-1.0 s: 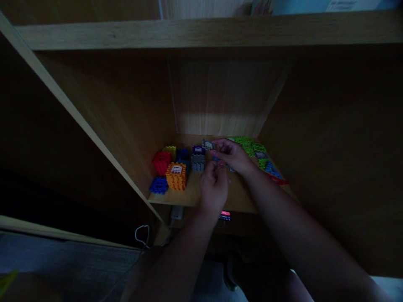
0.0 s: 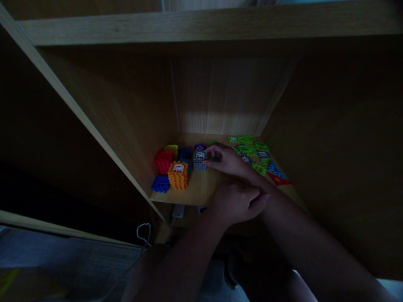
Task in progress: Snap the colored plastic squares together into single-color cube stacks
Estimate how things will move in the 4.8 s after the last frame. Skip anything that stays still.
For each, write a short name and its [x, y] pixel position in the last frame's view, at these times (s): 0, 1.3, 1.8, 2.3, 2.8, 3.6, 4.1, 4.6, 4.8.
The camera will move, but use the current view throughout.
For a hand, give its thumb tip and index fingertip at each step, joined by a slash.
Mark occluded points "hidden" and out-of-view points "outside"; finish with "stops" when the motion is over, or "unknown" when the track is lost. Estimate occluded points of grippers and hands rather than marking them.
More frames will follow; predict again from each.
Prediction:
gray plastic square with white window: [246, 159] [246, 159] [243, 158] [230, 150] [223, 157] [214, 156] [213, 144] [204, 145] [207, 146]
left hand: [269, 199]/[252, 202] [265, 197]/[251, 203] [263, 195]/[251, 203] [231, 161]/[231, 167] [223, 158]/[220, 162] [218, 157]/[213, 160] [223, 160]/[214, 150] [220, 159]/[207, 147] [221, 159]/[209, 146]

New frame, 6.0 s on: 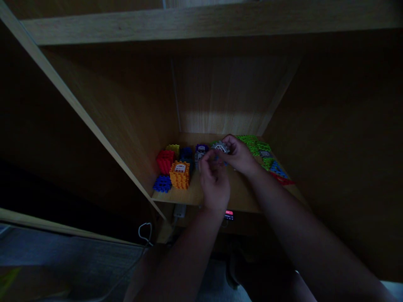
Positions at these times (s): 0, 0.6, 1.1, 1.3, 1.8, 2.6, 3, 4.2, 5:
gray plastic square with white window: [220, 148] [206, 155] [212, 148] [212, 144] [206, 144] [199, 150] [199, 152] [201, 155] [202, 156]
left hand: [219, 160]/[213, 153] [213, 161]/[209, 152] [217, 161]/[212, 154] [222, 163]/[213, 152] [260, 185]/[248, 197] [268, 191]/[254, 198] stops
right hand: [213, 152]/[221, 149] [213, 164]/[210, 155] [213, 160]/[212, 144] [213, 154]/[213, 142] [203, 152]/[207, 140] [199, 156]/[201, 145] [200, 158]/[201, 149] [202, 163]/[201, 150] [202, 165]/[201, 150]

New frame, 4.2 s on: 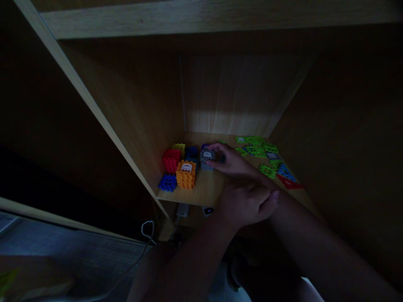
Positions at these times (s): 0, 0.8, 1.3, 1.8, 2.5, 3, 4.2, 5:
gray plastic square with white window: [272, 156] [272, 156] [272, 156] [272, 156] hidden hidden [234, 146] [225, 144]
left hand: [276, 195]/[261, 201] [276, 194]/[261, 202] [277, 195]/[261, 202] [278, 194]/[261, 202] [275, 193]/[261, 201] [276, 194]/[261, 200] [250, 170]/[240, 149] [245, 169]/[231, 148]
right hand: [208, 163]/[207, 150] [208, 165]/[207, 150] [208, 162]/[208, 149] [207, 164]/[207, 150] [268, 154]/[272, 148] unknown

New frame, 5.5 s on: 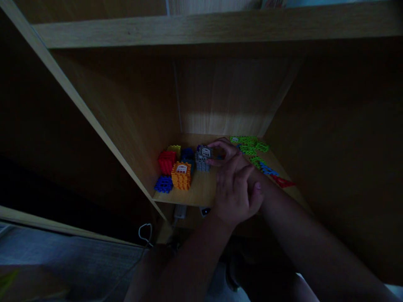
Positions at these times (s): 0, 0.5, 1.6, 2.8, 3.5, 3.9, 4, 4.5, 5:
lime green plastic square: hidden hidden [236, 150] [225, 154] [222, 177] [220, 177] [213, 180] [203, 180] [203, 180]
left hand: [256, 185]/[253, 167] [257, 183]/[252, 168] [250, 185]/[245, 189] [248, 190]/[245, 190] [248, 198]/[245, 196] [244, 199]/[226, 183] [236, 202]/[218, 187] [240, 206]/[221, 185] [234, 207]/[228, 191]
right hand: [206, 161]/[208, 149] [204, 162]/[204, 150] [228, 151]/[233, 149] [223, 159]/[227, 152] [220, 163]/[222, 165] [225, 160]/[225, 161] [224, 153]/[223, 153] [217, 155]/[218, 152] [221, 157]/[222, 153]

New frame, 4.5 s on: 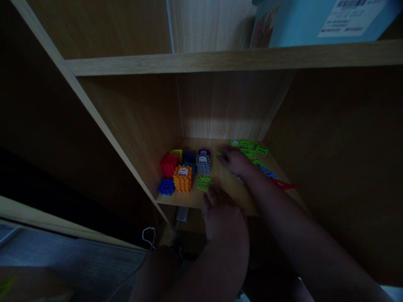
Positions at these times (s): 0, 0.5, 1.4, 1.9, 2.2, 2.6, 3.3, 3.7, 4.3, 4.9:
lime green plastic square: [221, 154] [219, 156] [221, 165] [205, 181] stops
lime green plastic square: hidden hidden hidden [256, 178] [256, 178] [256, 178] [256, 178] hidden hidden [262, 184]
left hand: [239, 208]/[221, 188] [234, 210]/[228, 193] [242, 216]/[235, 198] [253, 223]/[248, 202] [253, 224]/[248, 203] [252, 222]/[244, 202] [257, 217]/[244, 203] [257, 184]/[260, 177] [255, 182]/[256, 181] [263, 189]/[267, 183]
right hand: [217, 158]/[219, 156] [222, 160]/[222, 157] [227, 170]/[240, 167] [210, 187]/[222, 184] [209, 187]/[221, 185] [209, 188]/[222, 186] [271, 181]/[271, 193] [277, 177]/[268, 190] stops

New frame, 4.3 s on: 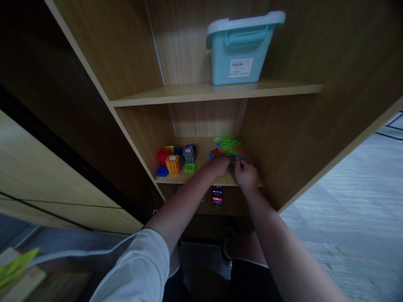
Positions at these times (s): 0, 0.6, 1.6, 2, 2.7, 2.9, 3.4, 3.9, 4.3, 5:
lime green plastic square: hidden [229, 165] [202, 166] [197, 164] [200, 163] [195, 164] [191, 166] stops
left hand: [228, 165]/[230, 165] [230, 168]/[233, 164] [200, 171]/[200, 176] [195, 166]/[194, 175] [196, 171]/[195, 176] [192, 181]/[191, 184] [195, 183]/[188, 177] stops
right hand: [237, 159]/[235, 167] [237, 159]/[236, 168] [202, 166]/[206, 164] [198, 172]/[200, 160] [202, 169]/[203, 161] [197, 169]/[199, 162] [193, 172]/[194, 164] stops

